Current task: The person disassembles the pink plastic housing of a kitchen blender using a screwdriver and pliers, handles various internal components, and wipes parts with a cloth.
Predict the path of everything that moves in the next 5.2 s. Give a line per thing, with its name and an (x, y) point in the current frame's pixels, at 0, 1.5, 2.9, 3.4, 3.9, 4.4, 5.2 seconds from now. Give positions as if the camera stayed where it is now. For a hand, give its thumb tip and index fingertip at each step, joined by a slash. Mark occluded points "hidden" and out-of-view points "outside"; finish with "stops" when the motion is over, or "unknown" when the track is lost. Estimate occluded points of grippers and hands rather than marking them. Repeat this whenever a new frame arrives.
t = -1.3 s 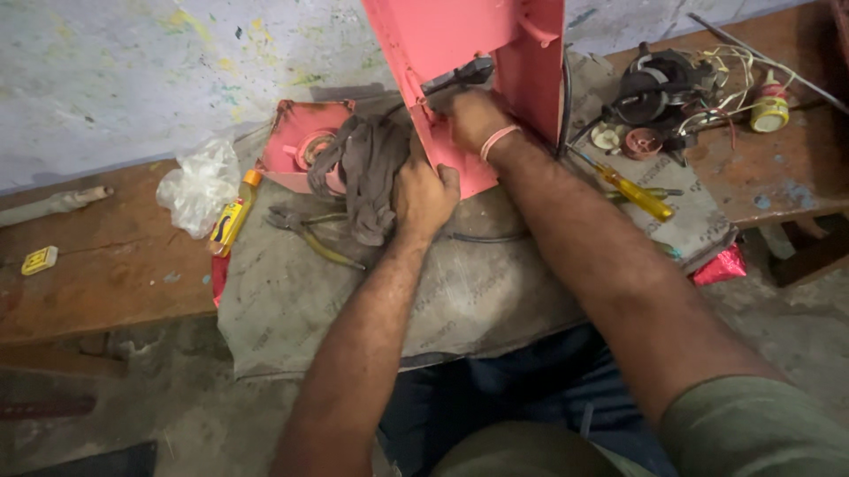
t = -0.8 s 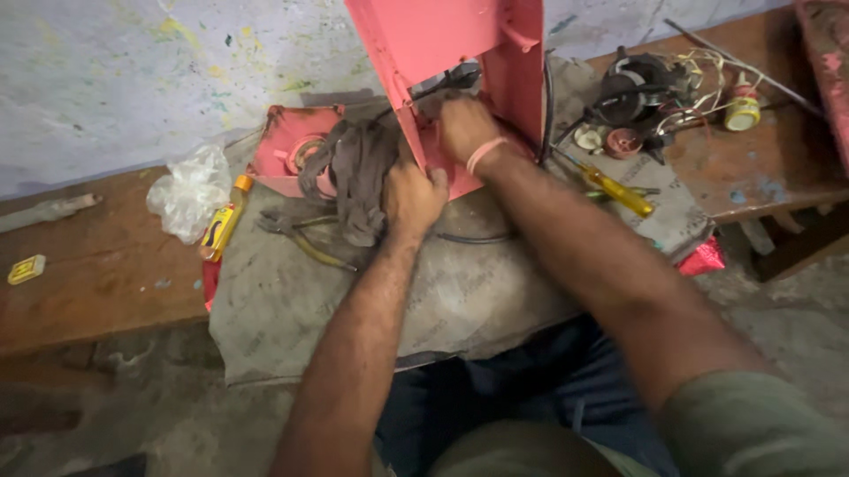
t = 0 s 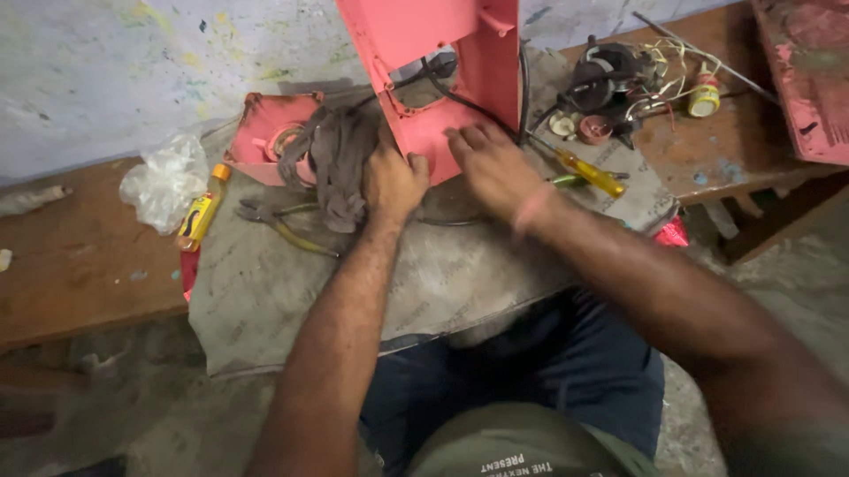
yellow-handled screwdriver: (581, 167) (581, 167) (425, 143) (408, 118) (406, 112) (416, 130) (413, 115)
small reddish-brown rag: hidden (467, 116) (597, 119) stops
right hand: (469, 160)/(452, 131) (447, 160)/(449, 159) (442, 161)/(432, 145) (426, 132)/(413, 107) (414, 145)/(417, 128) (412, 155)/(425, 145) (427, 145)/(425, 127)

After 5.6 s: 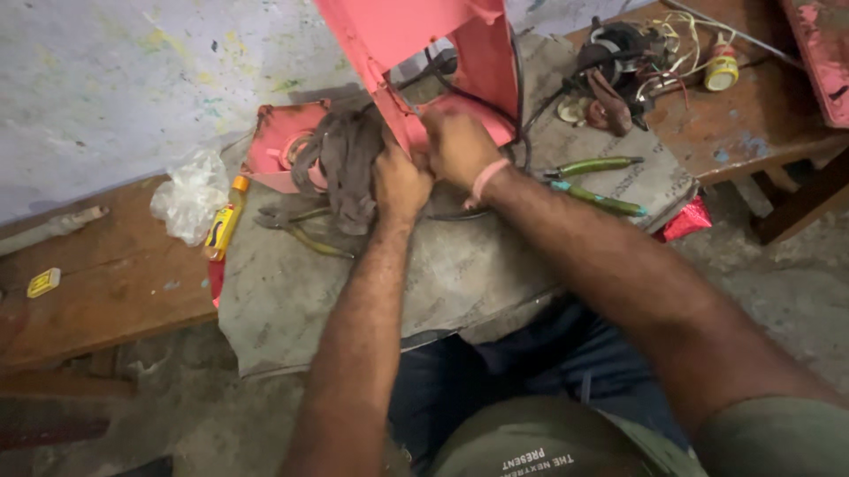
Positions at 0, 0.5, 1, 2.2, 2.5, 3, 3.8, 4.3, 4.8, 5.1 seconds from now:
yellow-handled screwdriver: (414, 115) (426, 141) (433, 124) (470, 75) (475, 84) (451, 89) (410, 98) (414, 112) (432, 139) (428, 135)
left hand: (417, 148)/(392, 127) (414, 151)/(383, 120) (417, 143)/(396, 133) (414, 143)/(396, 137) (415, 142)/(402, 153) (419, 142)/(398, 134) (415, 145)/(396, 127) (419, 143)/(404, 139) (418, 144)/(397, 128) (414, 140)/(399, 137)
right hand: (428, 140)/(427, 125) (425, 154)/(436, 145) (446, 150)/(450, 139) (479, 111)/(479, 85) (478, 123)/(483, 102) (429, 129)/(427, 106) (419, 139)/(421, 109) (418, 144)/(426, 131) (434, 159)/(439, 148) (432, 153)/(439, 144)

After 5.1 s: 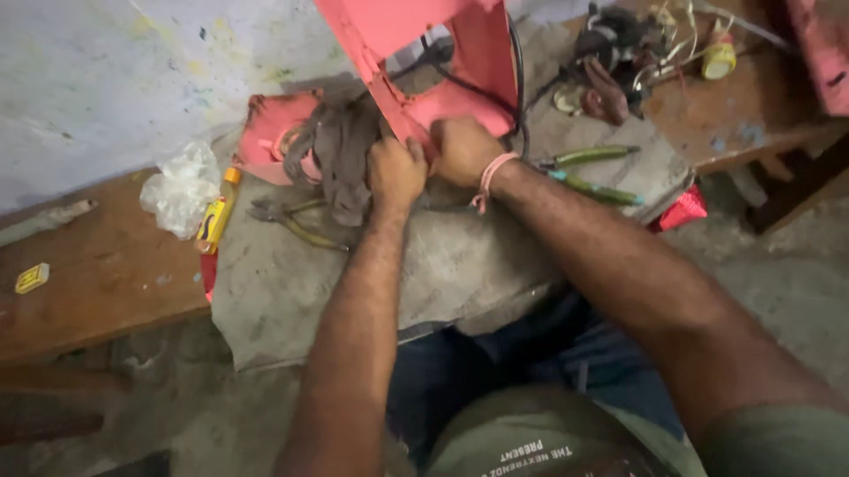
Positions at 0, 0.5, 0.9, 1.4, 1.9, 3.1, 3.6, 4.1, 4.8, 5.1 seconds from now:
yellow-handled screwdriver: (424, 129) (496, 130) (558, 131) stops
small reddish-brown rag: (604, 94) (604, 94) (602, 92) (491, 100) (410, 106) (419, 131) hidden hidden (422, 103) (425, 105)
left hand: (410, 134)/(395, 130) (417, 134)/(387, 115) (416, 138)/(381, 116) (414, 140)/(375, 107) (417, 146)/(383, 112) (414, 130)/(390, 116) (410, 132)/(398, 130) (408, 135)/(395, 129) (412, 131)/(402, 136) (411, 134)/(395, 126)
right hand: (428, 146)/(435, 137) (638, 168)/(628, 132) (585, 107)/(614, 93) (462, 134)/(449, 108) (412, 129)/(402, 115) (447, 127)/(446, 124) (446, 115)/(450, 111) (436, 121)/(441, 115) (421, 136)/(412, 132) (422, 131)/(423, 115)

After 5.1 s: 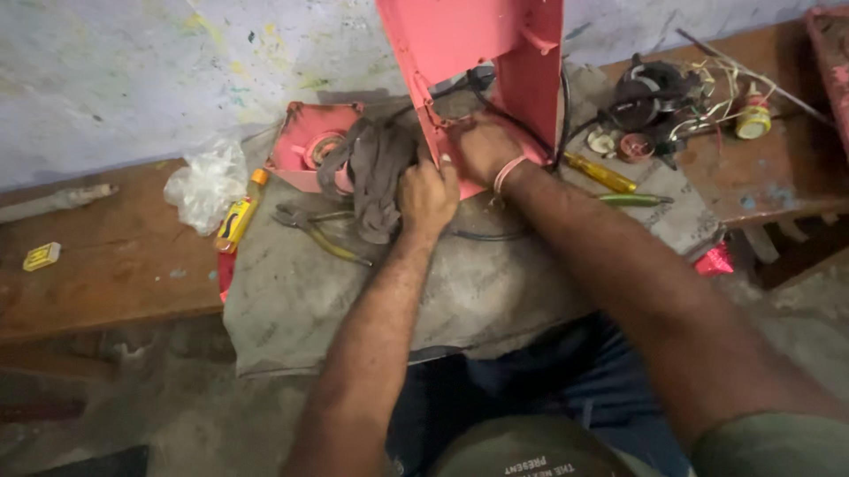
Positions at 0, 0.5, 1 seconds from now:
small reddish-brown rag: (458, 129) (444, 132) (446, 148)
right hand: (451, 153)/(454, 137) (441, 159)/(439, 143) (456, 186)/(444, 168)

